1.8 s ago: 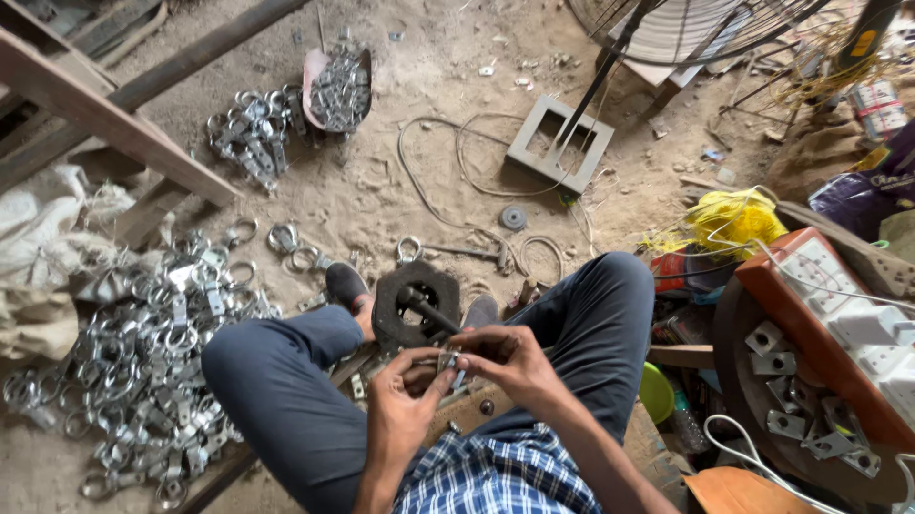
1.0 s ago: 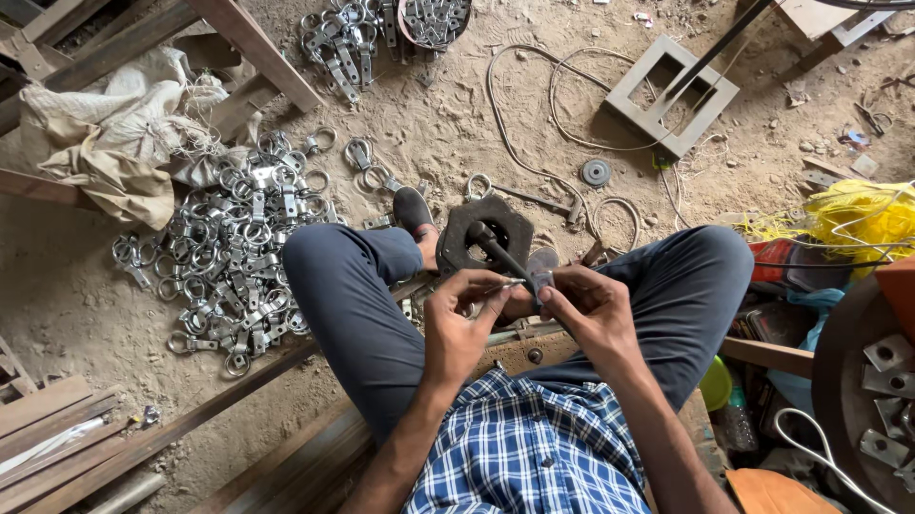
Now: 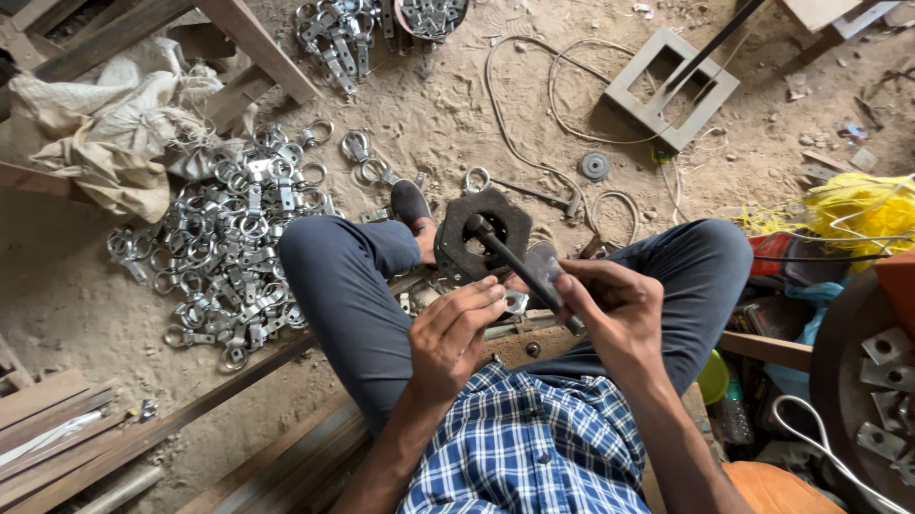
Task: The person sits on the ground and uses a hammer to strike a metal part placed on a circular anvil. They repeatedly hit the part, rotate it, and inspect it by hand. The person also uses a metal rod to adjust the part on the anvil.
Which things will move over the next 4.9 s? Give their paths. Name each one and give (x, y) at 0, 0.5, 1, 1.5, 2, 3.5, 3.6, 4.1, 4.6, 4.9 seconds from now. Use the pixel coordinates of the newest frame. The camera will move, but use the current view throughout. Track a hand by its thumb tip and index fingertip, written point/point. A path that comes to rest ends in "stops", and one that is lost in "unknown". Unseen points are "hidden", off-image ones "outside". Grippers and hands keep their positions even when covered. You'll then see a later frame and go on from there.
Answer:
small shiny metal bracket: (515, 301) (512, 306) (509, 296) (512, 303) (495, 298) (503, 281) (506, 281) (520, 302) (474, 282) (507, 305)
square metal plate with hole: (558, 277) (529, 280) (541, 286) (533, 271) (521, 284) (532, 299) (534, 300) (544, 300) (553, 300) (531, 308)
left hand: (492, 310)/(500, 303) (496, 310)/(497, 305) (491, 306)/(495, 300) (494, 309)/(497, 305) (491, 305)/(486, 298) (503, 288)/(496, 274) (508, 291)/(502, 274) (518, 311)/(523, 287) (483, 291)/(479, 277) (512, 313)/(509, 299)
right hand: (564, 283)/(561, 263) (539, 295)/(536, 272) (545, 292)/(547, 291) (538, 278)/(541, 282) (524, 296)/(527, 293) (542, 298)/(531, 282) (544, 297)/(529, 281) (529, 309)/(523, 288) (563, 305)/(559, 287) (541, 313)/(536, 300)

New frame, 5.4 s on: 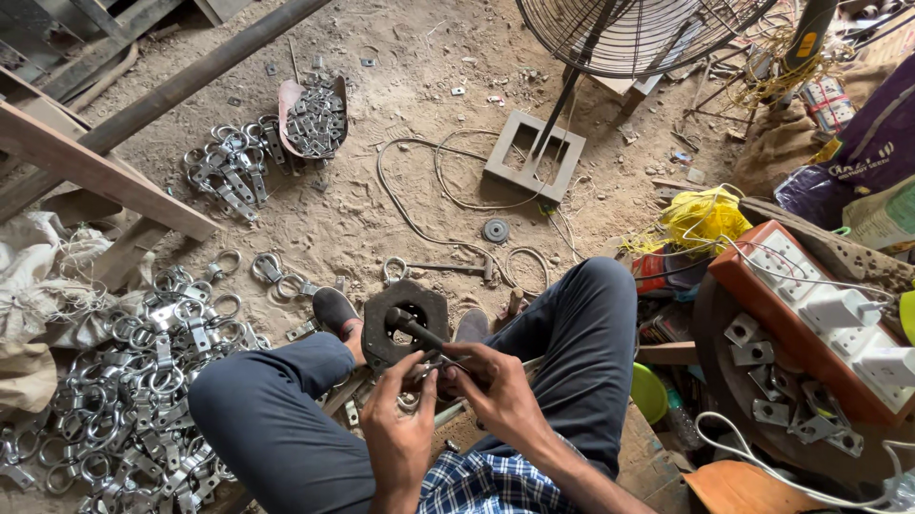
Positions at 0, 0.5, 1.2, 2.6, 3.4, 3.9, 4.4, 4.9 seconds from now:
small shiny metal bracket: (426, 368) (425, 372) (414, 376) (433, 364) (426, 363) (395, 360) (434, 369) (434, 365)
left hand: (433, 375)/(418, 357) (431, 375)/(423, 361) (422, 376)/(414, 367) (427, 373)/(427, 353) (414, 366)/(422, 354) (388, 362)/(388, 348) (443, 373)/(440, 352) (430, 365)/(417, 343)
right hand: (452, 374)/(443, 351) (443, 379)/(437, 351) (443, 377)/(435, 361) (442, 371)/(452, 365) (441, 368)/(437, 360) (454, 353)/(456, 351) (463, 376)/(459, 357) (466, 371)/(462, 342)

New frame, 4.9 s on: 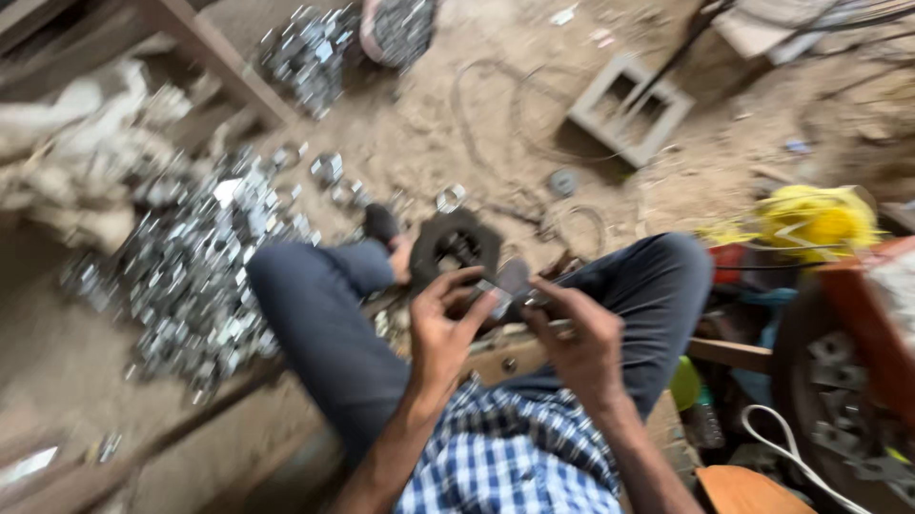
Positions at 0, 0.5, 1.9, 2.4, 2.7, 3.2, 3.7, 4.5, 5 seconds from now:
small shiny metal bracket: (496, 298) (491, 295) (490, 302) (495, 309) (451, 176) hidden hidden hidden hidden
square metal plate with hole: (535, 298) (527, 297) (531, 274) (519, 302) hidden hidden hidden hidden hidden
left hand: (493, 298)/(484, 273) (490, 290)/(487, 280) (484, 295)/(485, 286) (484, 301)/(490, 292) (447, 160)/(452, 160) (430, 178)/(414, 166) (455, 202)/(447, 202) (430, 213)/(428, 220) (423, 205)/(424, 213)
right hand: (529, 313)/(534, 283) (527, 304)/(529, 289) (533, 282)/(533, 277) (512, 315)/(514, 286) (576, 308)/(578, 283) (613, 330)/(619, 311) (634, 312)/(652, 290) (839, 394)/(889, 390) outside

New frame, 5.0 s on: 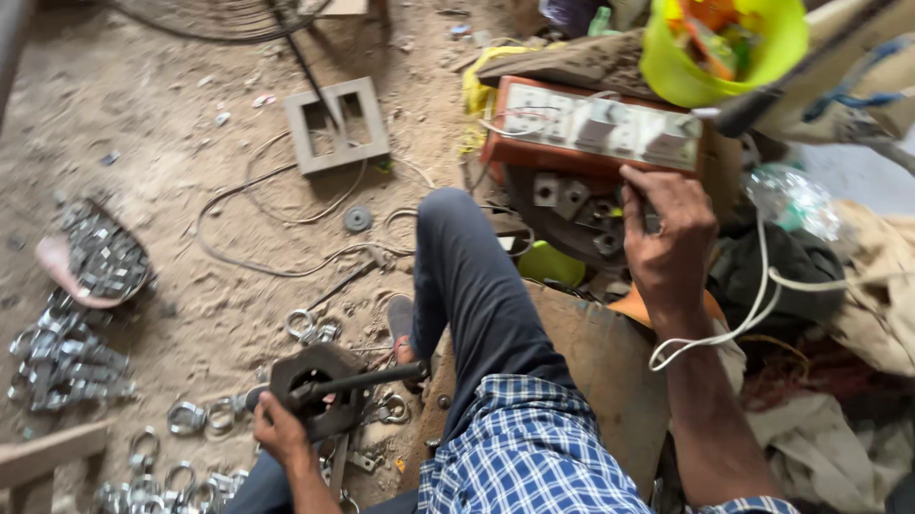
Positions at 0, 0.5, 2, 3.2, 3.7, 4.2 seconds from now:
dark steel hammer: (353, 383) (353, 383) (281, 443) outside stops
left hand: (264, 395)/(277, 391) (246, 401)/(268, 400) outside/(294, 463) outside/(214, 473) outside/(220, 471) (291, 475)/(288, 457)
right hand: (625, 191)/(627, 168) (689, 207)/(702, 187) (338, 429)/(327, 424) outside outside/(328, 511) (328, 448)/(338, 443)

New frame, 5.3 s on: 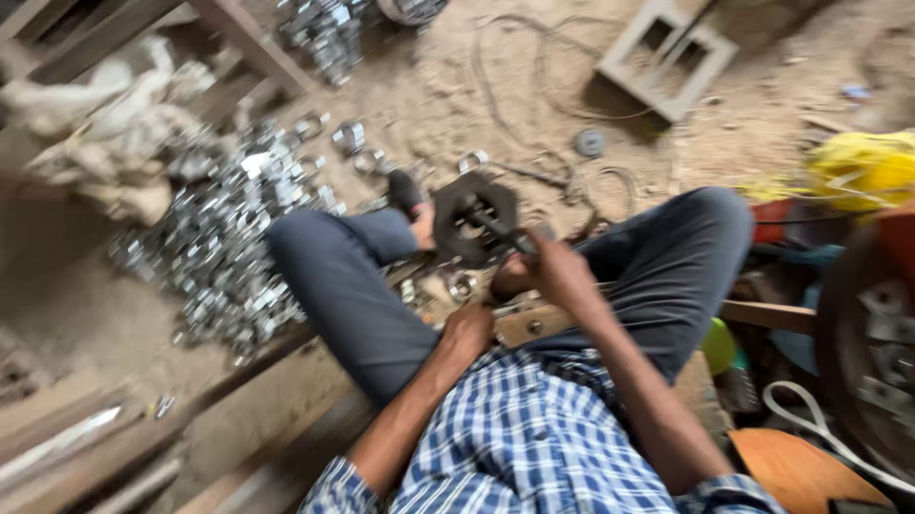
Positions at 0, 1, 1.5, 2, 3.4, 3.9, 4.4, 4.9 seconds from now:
dark steel hammer: (506, 233) (691, 193) (694, 186) (698, 184) (696, 189) (608, 191) (569, 199) (567, 210)
short steel punch rod: hidden (460, 208) (471, 213) (477, 221) (484, 226) (500, 234) stops
left hand: (485, 334)/(481, 332) (482, 229)/(475, 205) (488, 231)/(484, 206) (491, 234)/(488, 209) (496, 236)/(495, 218) (504, 243)/(504, 223) stops
right hand: (524, 268)/(524, 230) (676, 273)/(681, 244) (674, 270)/(678, 242) (674, 268)/(677, 240) (677, 266)/(681, 237) (588, 296)/(584, 250) (568, 288)/(562, 246) (572, 286)/(567, 244)

